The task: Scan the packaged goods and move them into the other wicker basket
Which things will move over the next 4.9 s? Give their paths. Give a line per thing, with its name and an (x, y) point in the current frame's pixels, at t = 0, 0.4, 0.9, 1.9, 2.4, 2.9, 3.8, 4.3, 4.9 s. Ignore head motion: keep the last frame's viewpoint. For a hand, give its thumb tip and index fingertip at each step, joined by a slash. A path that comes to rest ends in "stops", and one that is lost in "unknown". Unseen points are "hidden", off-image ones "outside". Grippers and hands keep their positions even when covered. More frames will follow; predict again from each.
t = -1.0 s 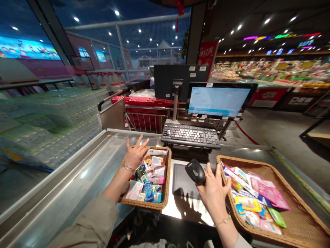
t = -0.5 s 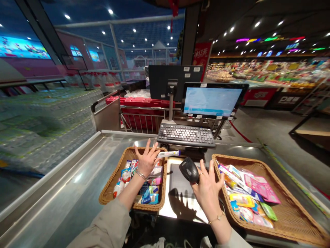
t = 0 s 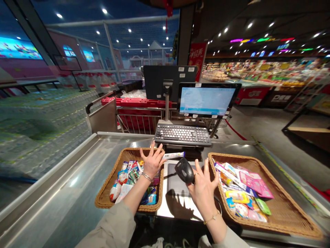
black handheld barcode scanner: (185, 171) (185, 172) (186, 173) (192, 173) (206, 175) (225, 182) (252, 195) (225, 182) (193, 174)
long slim white pack with purple ends: (173, 156) (175, 156) (176, 156) (180, 155) (191, 155) (204, 158) (225, 169) (227, 176) (230, 185)
left hand: (166, 159)/(165, 153) (169, 159)/(168, 153) (168, 157)/(170, 153) (174, 157)/(174, 152) (183, 155)/(185, 151) (203, 159)/(202, 154) (231, 171)/(237, 160) (209, 163)/(211, 151) (174, 162)/(173, 151)
right hand: (193, 179)/(189, 170) (195, 181)/(191, 174) (195, 183)/(191, 176) (199, 182)/(199, 167) (215, 187)/(215, 170) (234, 194)/(235, 178) (261, 212)/(265, 193) (233, 193)/(234, 177) (202, 184)/(201, 169)

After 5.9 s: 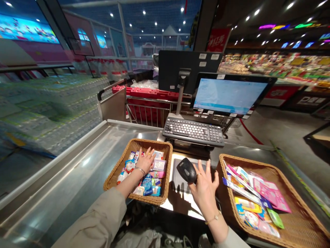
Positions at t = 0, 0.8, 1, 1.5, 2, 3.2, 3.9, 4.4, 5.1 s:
black handheld barcode scanner: (187, 171) (193, 172) (195, 173) (194, 171) (192, 170) (188, 171) (184, 172) (184, 173) (207, 176)
clear plastic box with purple label: (159, 165) (159, 165) (159, 165) (159, 163) (157, 158) (171, 154) (173, 154) (175, 154) (192, 155)
left hand: (153, 164)/(157, 155) (155, 169)/(158, 157) (154, 169)/(157, 158) (154, 168)/(156, 157) (152, 163)/(153, 152) (167, 160)/(165, 147) unknown
right hand: (194, 179)/(193, 166) (200, 181)/(199, 168) (202, 181)/(201, 169) (202, 182)/(200, 167) (202, 181)/(199, 165) (196, 180)/(193, 168) (192, 182)/(189, 173) (193, 182)/(190, 170) (216, 189)/(218, 172)

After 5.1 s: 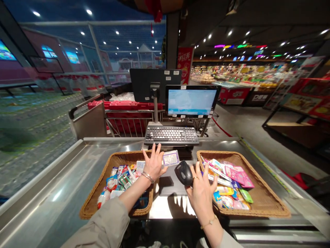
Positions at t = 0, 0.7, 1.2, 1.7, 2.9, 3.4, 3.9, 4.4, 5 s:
black handheld barcode scanner: (184, 174) (205, 175) (222, 179) (235, 185) (200, 173) (177, 173) (173, 175) stops
clear plastic box with purple label: (171, 158) (189, 158) (206, 161) (219, 165) (225, 170) stops
left hand: (167, 166)/(164, 153) (186, 164)/(184, 151) (205, 168)/(203, 153) (215, 172)/(215, 159) (186, 171)/(184, 156) (149, 171)/(146, 159) (124, 180)/(129, 170) (122, 181)/(129, 179) (122, 181)/(128, 181)
right hand: (192, 183)/(191, 167) (212, 186)/(213, 171) (229, 190)/(231, 175) (244, 198)/(245, 182) (208, 183)/(205, 168) (185, 180)/(182, 168) (179, 182)/(177, 171) stops

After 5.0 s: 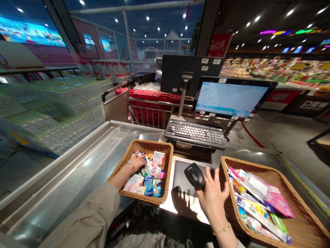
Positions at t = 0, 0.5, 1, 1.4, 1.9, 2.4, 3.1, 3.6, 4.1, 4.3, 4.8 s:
black handheld barcode scanner: (195, 176) (194, 176) (195, 176) (195, 175) (196, 174) (195, 174) (195, 174) (204, 175) (222, 181) (231, 184) (254, 192)
green and white flat box: (144, 163) (149, 160) (157, 155) (166, 153) (176, 153) (181, 155) (183, 154) (190, 153) (208, 156) (216, 158) (235, 164)
left hand: (140, 166)/(146, 167) (143, 162)/(147, 157) (150, 158)/(154, 152) (160, 157)/(161, 150) (170, 158)/(171, 151) (176, 160)/(176, 152) (177, 159)/(178, 151) (184, 158)/(184, 151) (200, 160)/(201, 152) (206, 161)/(207, 153) (224, 166)/(226, 158)
right hand: (202, 186)/(201, 174) (202, 186)/(199, 173) (202, 186)/(200, 173) (203, 186)/(201, 172) (204, 185)/(201, 173) (204, 186)/(200, 176) (203, 186)/(200, 177) (213, 187)/(213, 170) (232, 195)/(234, 177) (241, 200)/(242, 181) (265, 210)/(268, 191)

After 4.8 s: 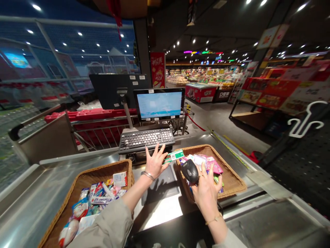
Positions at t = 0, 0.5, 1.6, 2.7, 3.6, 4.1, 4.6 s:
black handheld barcode scanner: (190, 172) (205, 173) (187, 168) (151, 174) (148, 179) stops
green and white flat box: (175, 156) (186, 156) hidden (200, 185) stops
left hand: (169, 161)/(168, 154) (180, 160)/(180, 153) (168, 163)/(167, 149) (117, 184)/(115, 172) (113, 205)/(110, 200) (125, 205)/(117, 200) (121, 200)/(116, 194)
right hand: (198, 181)/(196, 166) (212, 183)/(213, 170) (193, 176)/(193, 164) (158, 180)/(156, 167) (155, 184)/(153, 172) stops

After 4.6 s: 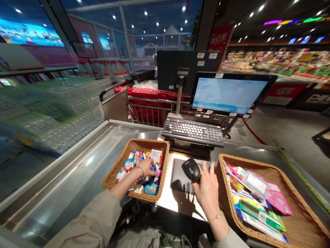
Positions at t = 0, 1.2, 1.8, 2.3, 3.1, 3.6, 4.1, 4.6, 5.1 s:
black handheld barcode scanner: (191, 170) (195, 171) (195, 172) (195, 171) (194, 169) (201, 170) (201, 170) (202, 172) (207, 174)
small blue candy stick pack: (153, 167) (155, 178) (155, 178) (155, 174) (167, 152) (182, 153) (186, 152) (188, 152) (191, 151)
left hand: (158, 174)/(154, 166) (151, 177)/(152, 166) (154, 181)/(152, 176) (154, 178)/(153, 173) (160, 152)/(161, 151) (175, 153)/(176, 151) (179, 153)/(181, 151) (181, 153)/(183, 151) (184, 153)/(185, 151)
right hand: (198, 180)/(197, 166) (203, 182)/(201, 167) (203, 182)/(201, 168) (202, 182)/(202, 167) (202, 180)/(200, 169) (208, 182)/(206, 172) (209, 184)/(206, 175) (210, 186)/(208, 177) (215, 187)/(216, 169)

